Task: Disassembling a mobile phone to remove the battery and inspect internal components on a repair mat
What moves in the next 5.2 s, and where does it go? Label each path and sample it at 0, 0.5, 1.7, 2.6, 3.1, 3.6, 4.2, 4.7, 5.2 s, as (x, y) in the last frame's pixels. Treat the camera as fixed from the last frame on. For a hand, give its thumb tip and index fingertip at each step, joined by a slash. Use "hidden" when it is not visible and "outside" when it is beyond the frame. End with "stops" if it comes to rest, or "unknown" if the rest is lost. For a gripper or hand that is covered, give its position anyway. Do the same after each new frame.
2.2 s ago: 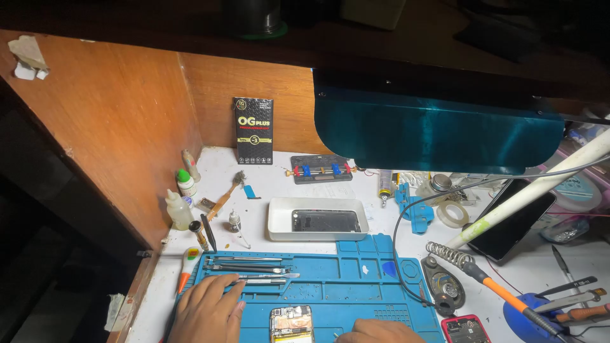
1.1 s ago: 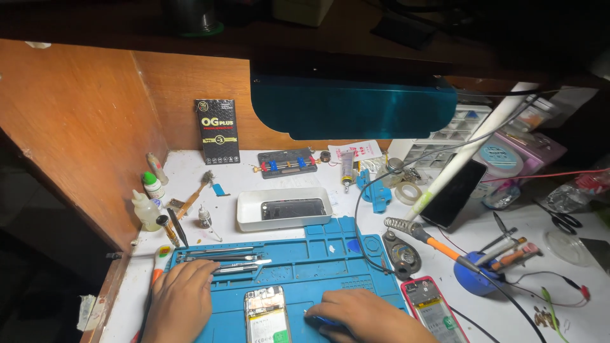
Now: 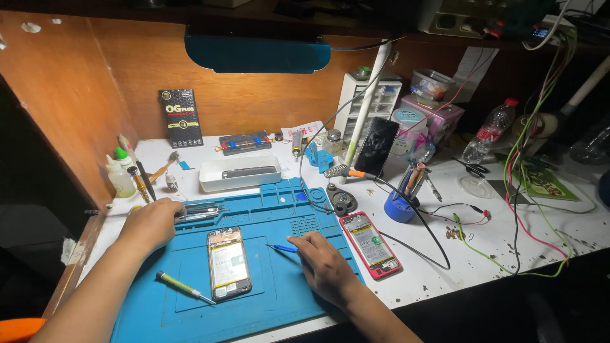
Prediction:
blue precision screwdriver: (286, 249) (286, 260) (292, 262) (298, 263) (298, 265) (288, 275) (284, 278) stops
left hand: (160, 220)/(183, 217) (172, 217)/(170, 226) (164, 211)/(179, 215) (176, 223)/(182, 219) (169, 217)/(178, 217) (181, 202)/(190, 207) (183, 197)/(192, 200) (184, 201)/(191, 204) (176, 205)/(185, 212)
right hand: (302, 256)/(289, 237) (288, 267)/(287, 249) (292, 262)/(295, 263) (291, 273)/(289, 265) (291, 274)/(288, 267) (285, 274)/(283, 265) stops

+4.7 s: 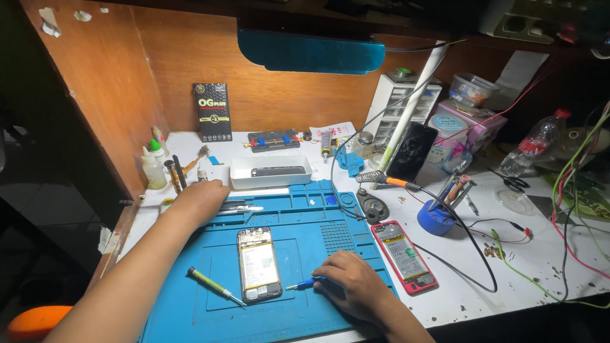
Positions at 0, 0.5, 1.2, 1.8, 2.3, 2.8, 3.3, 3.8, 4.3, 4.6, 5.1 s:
blue-handled pry tool with dark tip: hidden hidden (450, 191) (481, 154) (474, 153) (316, 249) (257, 259) (250, 260) stops
left hand: (215, 197)/(221, 201) (208, 201)/(215, 208) (208, 203)/(220, 209) (211, 203)/(218, 209) (210, 203)/(219, 208) (259, 234)/(259, 228) (255, 256)/(257, 247) stops
right hand: (315, 287)/(314, 275) (318, 284)/(315, 274) (459, 187)/(456, 181) (512, 127)/(507, 130) (501, 123)/(501, 126) (320, 241)/(317, 229) (259, 252)/(257, 242) (252, 252)/(251, 242) stops

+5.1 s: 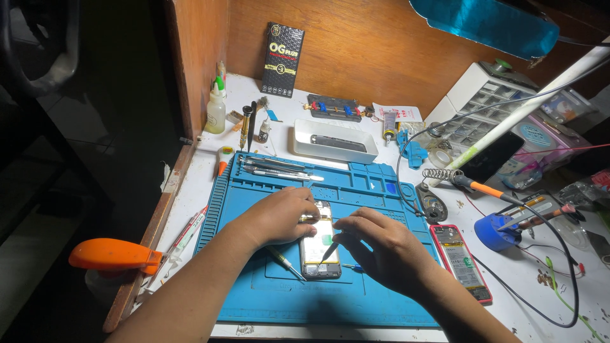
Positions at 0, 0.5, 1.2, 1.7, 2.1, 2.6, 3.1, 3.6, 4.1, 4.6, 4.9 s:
blue-handled pry tool with dark tip: (334, 245) hidden hidden hidden (492, 206) outside (560, 233) (542, 231) (549, 228) (556, 224) (561, 222)
slim gold-handled tool: hidden hidden hidden hidden hidden (602, 216) (602, 216) (602, 216) (592, 229) (596, 225) outside
left hand: (315, 234)/(317, 221) (313, 232)/(315, 223) (311, 233)/(313, 225) (312, 235)/(312, 226) (319, 231)/(319, 222) (322, 227)/(323, 227) (306, 222)/(311, 220) stops
right hand: (337, 238)/(336, 231) (329, 256)/(345, 260) (334, 254)/(352, 254) (325, 258)/(338, 258) (504, 228)/(482, 190) outside (557, 230)/(557, 243) (508, 233)/(528, 234) (545, 248)/(542, 231) (536, 234)/(534, 239) (606, 225)/(593, 230)

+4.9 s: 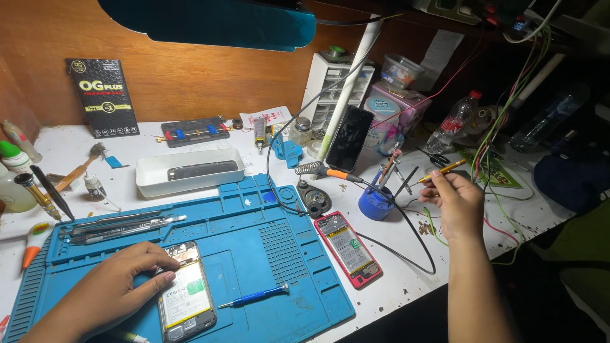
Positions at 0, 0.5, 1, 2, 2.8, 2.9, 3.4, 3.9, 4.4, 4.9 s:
slim gold-handled tool: (442, 171) (443, 171) (412, 185) (403, 192) stops
copper-handled screwdriver: (387, 169) (387, 169) (387, 169) (389, 166) (410, 144) (432, 126) (433, 170) (407, 180) (401, 182) (401, 182)
right hand: (435, 173)/(430, 180) (434, 172)/(431, 178) (401, 192)/(404, 199) (397, 159)/(402, 166) (425, 126)/(428, 129) (465, 130)/(463, 136) (463, 160)/(467, 156) (416, 162)/(416, 162) (416, 157)/(418, 155) (410, 169)/(414, 171)

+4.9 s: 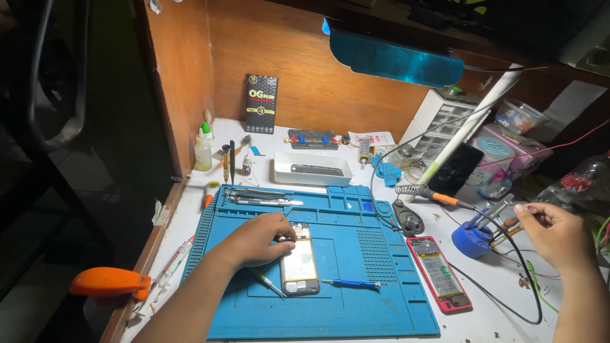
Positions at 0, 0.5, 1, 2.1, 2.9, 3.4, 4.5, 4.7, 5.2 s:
blue precision screwdriver: (352, 283) (352, 283) (352, 283) (352, 283) (331, 284) hidden (320, 239) (322, 241) (317, 242)
left hand: (292, 247)/(295, 243) (293, 248)/(295, 244) (293, 246)/(295, 243) (293, 242)/(294, 241) (292, 243)/(295, 243) (296, 239)/(299, 233) (298, 217)/(303, 215) (306, 230)/(302, 234) (302, 221)/(294, 229)
right hand: (520, 210)/(524, 214) (517, 214)/(521, 208) (511, 215)/(516, 208) (312, 291)/(301, 282) (341, 282)/(326, 275) (344, 277)/(328, 271) (318, 243)/(316, 230) stops

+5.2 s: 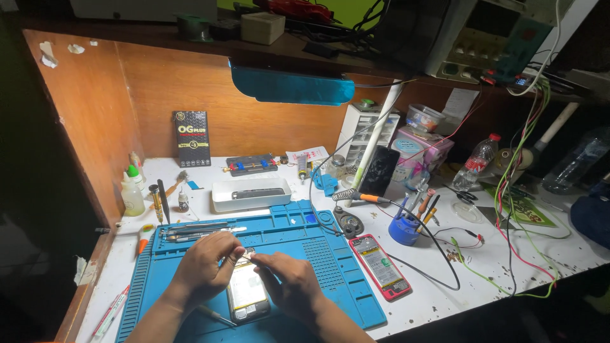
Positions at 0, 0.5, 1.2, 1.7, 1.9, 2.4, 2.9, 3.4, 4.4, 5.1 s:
blue precision screwdriver: (257, 266) (258, 262) (267, 255) (262, 261) (263, 261) (261, 270) (272, 261) (282, 265) (284, 289) (287, 297)
opened black phone with exposed battery: (246, 287) (246, 287) (246, 287) (246, 287) (246, 287) (246, 287) (246, 287) (244, 284) (255, 285) (258, 285)
left hand: (242, 249)/(236, 258) (239, 244)/(231, 257) (231, 242)/(236, 235) (240, 255)/(240, 255) (238, 256)/(240, 258) (240, 253)/(239, 263) (229, 245)/(234, 233) (231, 282)/(232, 256) (258, 297)/(233, 263) (261, 297)/(238, 260)
right hand: (257, 268)/(251, 256) (262, 263)/(251, 263) (272, 263)/(264, 249) (262, 267)/(257, 258) (266, 268)/(265, 260) (268, 269)/(255, 284) (271, 273)/(263, 256) (287, 264)/(280, 267) (281, 291)/(284, 296) (282, 296)/(290, 302)

